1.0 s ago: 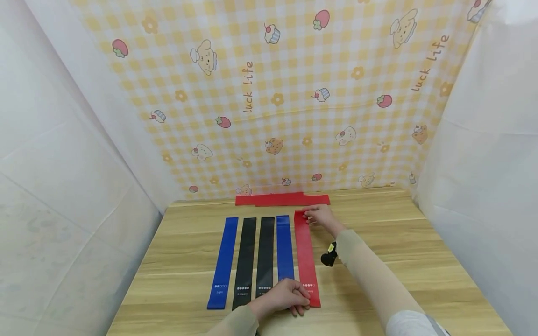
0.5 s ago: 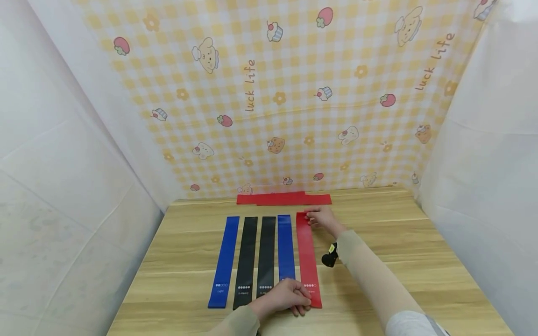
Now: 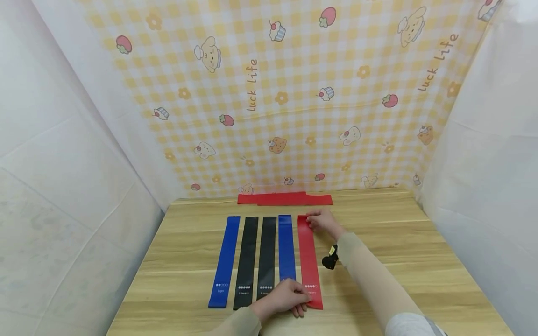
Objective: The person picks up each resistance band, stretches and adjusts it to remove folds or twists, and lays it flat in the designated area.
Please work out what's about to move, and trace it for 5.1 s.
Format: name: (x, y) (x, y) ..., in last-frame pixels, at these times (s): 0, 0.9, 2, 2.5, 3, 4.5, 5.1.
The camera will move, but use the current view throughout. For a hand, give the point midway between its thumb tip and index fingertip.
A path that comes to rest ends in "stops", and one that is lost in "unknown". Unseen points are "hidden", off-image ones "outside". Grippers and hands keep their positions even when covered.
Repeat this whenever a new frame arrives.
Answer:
red resistance band: (295, 201) (295, 201) (295, 201) (295, 201) (295, 199) (278, 211) (272, 211)
left hand: (310, 305) (310, 306) (310, 306) (311, 306) (311, 305) (269, 232) (267, 210)
right hand: (305, 219) (304, 219) (323, 209) (321, 210) (318, 204) (270, 246) (272, 217)

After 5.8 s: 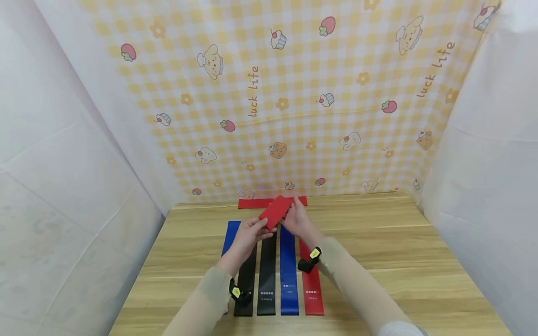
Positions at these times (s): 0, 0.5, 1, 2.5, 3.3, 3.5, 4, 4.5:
red resistance band: (279, 207) (292, 221) (295, 242) (292, 261) (295, 255) stops
left hand: (267, 220) (270, 239) (271, 263) (247, 271) (245, 248) (247, 243) (249, 233) (253, 228)
right hand: (284, 197) (300, 201) (314, 212) (325, 247) (331, 260) (330, 263) (331, 265) (332, 273)

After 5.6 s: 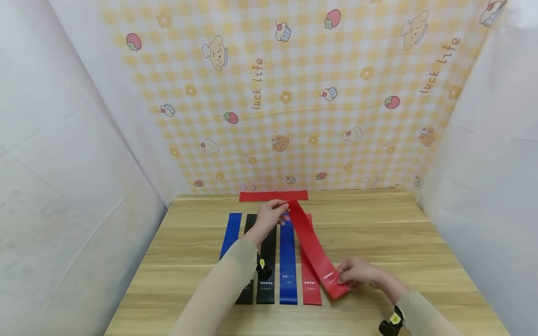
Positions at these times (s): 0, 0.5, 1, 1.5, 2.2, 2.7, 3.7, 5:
red resistance band: (311, 246) (318, 243) (325, 243) (329, 244) (330, 249) (331, 252) stops
left hand: (286, 204) (298, 202) (310, 202) (319, 206) (322, 211) (323, 217) (324, 224) (323, 239)
right hand: (336, 284) (337, 289) (340, 290) (341, 294) stops

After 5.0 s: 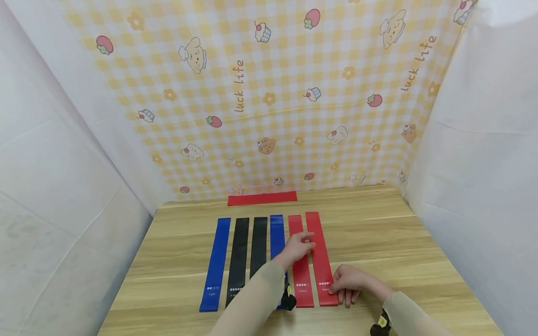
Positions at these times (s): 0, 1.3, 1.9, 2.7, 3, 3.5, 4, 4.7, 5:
red resistance band: (320, 256) (306, 239) stops
red resistance band: (262, 198) (262, 198) (262, 198) (259, 198) (255, 198) (251, 201) (248, 204) (244, 202) (244, 196)
left hand: (313, 240) (258, 228) (258, 228) (261, 226) (256, 219) (248, 214) (243, 218) (238, 200) (237, 195)
right hand: (330, 297) (296, 212) (289, 207) (281, 200) (267, 201) (251, 220) (248, 227) (245, 201) (247, 191)

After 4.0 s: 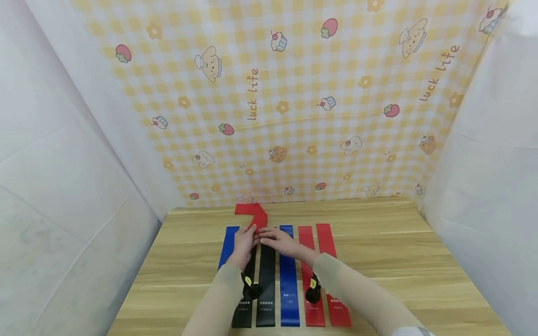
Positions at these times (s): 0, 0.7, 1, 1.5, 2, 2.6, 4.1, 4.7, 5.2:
red resistance band: (258, 213) (254, 211) (255, 205) (269, 201) (284, 213) (287, 238) (299, 276) stops
left hand: (252, 226) (248, 208) (247, 203) (257, 209) (263, 231) (262, 255) (252, 282) (253, 283) (250, 279)
right hand: (257, 237) (255, 209) (257, 199) (271, 189) (291, 196) (306, 214) (334, 262) (337, 267) (340, 268)

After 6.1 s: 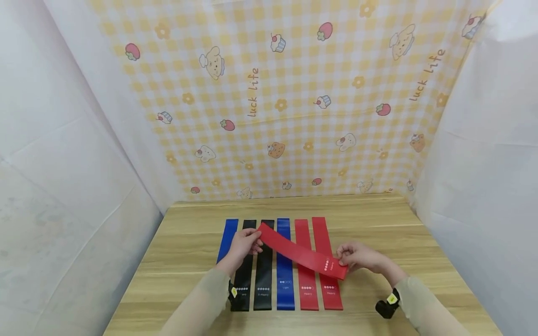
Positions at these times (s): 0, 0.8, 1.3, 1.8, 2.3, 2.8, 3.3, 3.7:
red resistance band: (300, 254) (304, 249) (312, 247) (320, 247) (327, 246) (334, 248) (338, 248) (342, 249)
left hand: (258, 233) (269, 219) (281, 213) (297, 211) (309, 212) (318, 212) (321, 209) (327, 210)
right hand: (338, 265) (338, 274) (342, 280) (343, 289) (345, 289) (349, 293) (353, 293) (355, 294)

